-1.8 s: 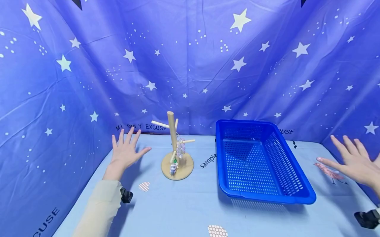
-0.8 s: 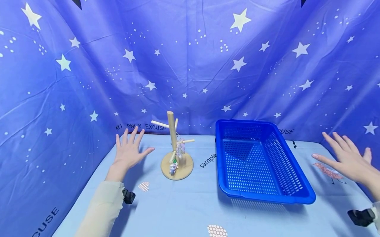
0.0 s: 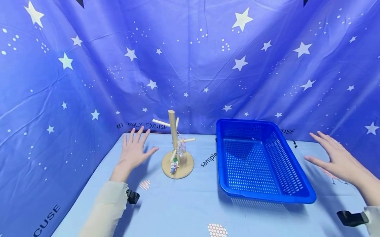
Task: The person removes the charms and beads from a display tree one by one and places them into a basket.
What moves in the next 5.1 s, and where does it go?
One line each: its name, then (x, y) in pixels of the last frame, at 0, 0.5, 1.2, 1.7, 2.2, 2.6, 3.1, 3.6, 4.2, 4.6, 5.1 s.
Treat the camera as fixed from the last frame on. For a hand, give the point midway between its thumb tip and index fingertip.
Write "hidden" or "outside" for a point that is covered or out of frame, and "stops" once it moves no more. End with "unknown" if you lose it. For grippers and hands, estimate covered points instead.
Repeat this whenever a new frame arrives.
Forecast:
left hand: (156, 139) (160, 138) (170, 137) (173, 137) (175, 137) (176, 139) stops
right hand: (312, 145) (299, 148) (273, 148) (256, 148) (246, 149) (238, 150) unknown

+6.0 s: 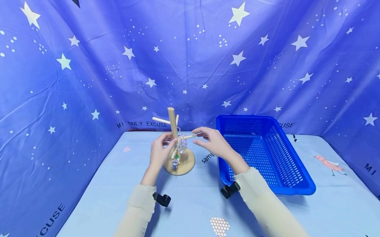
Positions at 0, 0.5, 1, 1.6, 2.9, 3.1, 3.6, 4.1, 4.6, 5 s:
pink bead bracelet: (184, 142) (184, 142) (184, 142) (184, 142) (189, 142) (191, 142) (195, 140) (200, 138) (206, 136) (210, 133)
right hand: (194, 137) (191, 130) (186, 135) (186, 137) (193, 135) (195, 135) (199, 134) (204, 131) (210, 128) (215, 126)

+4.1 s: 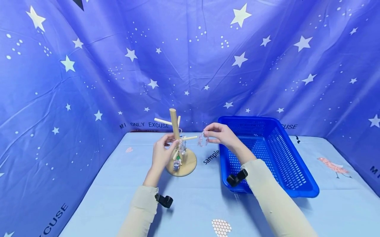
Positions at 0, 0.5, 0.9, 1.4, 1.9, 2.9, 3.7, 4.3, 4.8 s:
pink bead bracelet: (202, 140) (208, 137) (212, 134) (218, 133) (224, 133) (230, 135) (231, 138) (234, 143) (234, 143)
right hand: (206, 132) (212, 130) (217, 128) (224, 126) (229, 125) (235, 127) (236, 132) (239, 139) (244, 136)

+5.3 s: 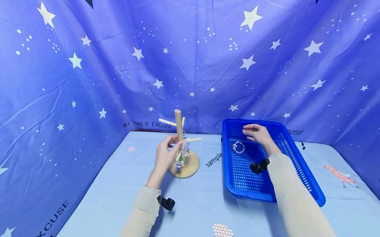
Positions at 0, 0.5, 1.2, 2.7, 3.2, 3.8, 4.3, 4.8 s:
right hand: (247, 129) (239, 127) (227, 130) (204, 132) (198, 132) (192, 135) (192, 137) (194, 138)

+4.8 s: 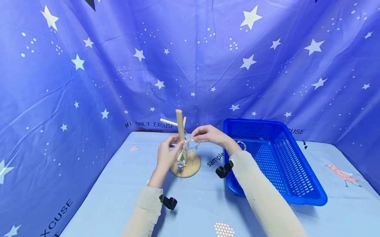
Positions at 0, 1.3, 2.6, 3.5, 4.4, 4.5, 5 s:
pale blue clear bead bracelet: (192, 143) (203, 142) (220, 134) (230, 135) (248, 144) (249, 149) (253, 151)
right hand: (195, 138) (208, 134) (226, 127) (238, 128) (254, 139) (255, 143) (262, 149)

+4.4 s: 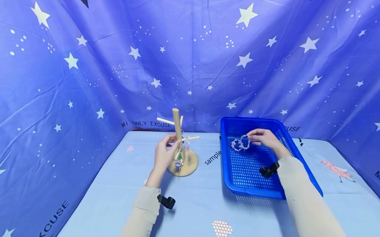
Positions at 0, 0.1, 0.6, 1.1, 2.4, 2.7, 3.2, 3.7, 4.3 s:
pale blue clear bead bracelet: (245, 142) (246, 147) (250, 149) stops
right hand: (251, 137) (252, 141) (259, 146) (260, 146) (242, 130) (235, 130) (220, 135) (199, 142) (191, 146)

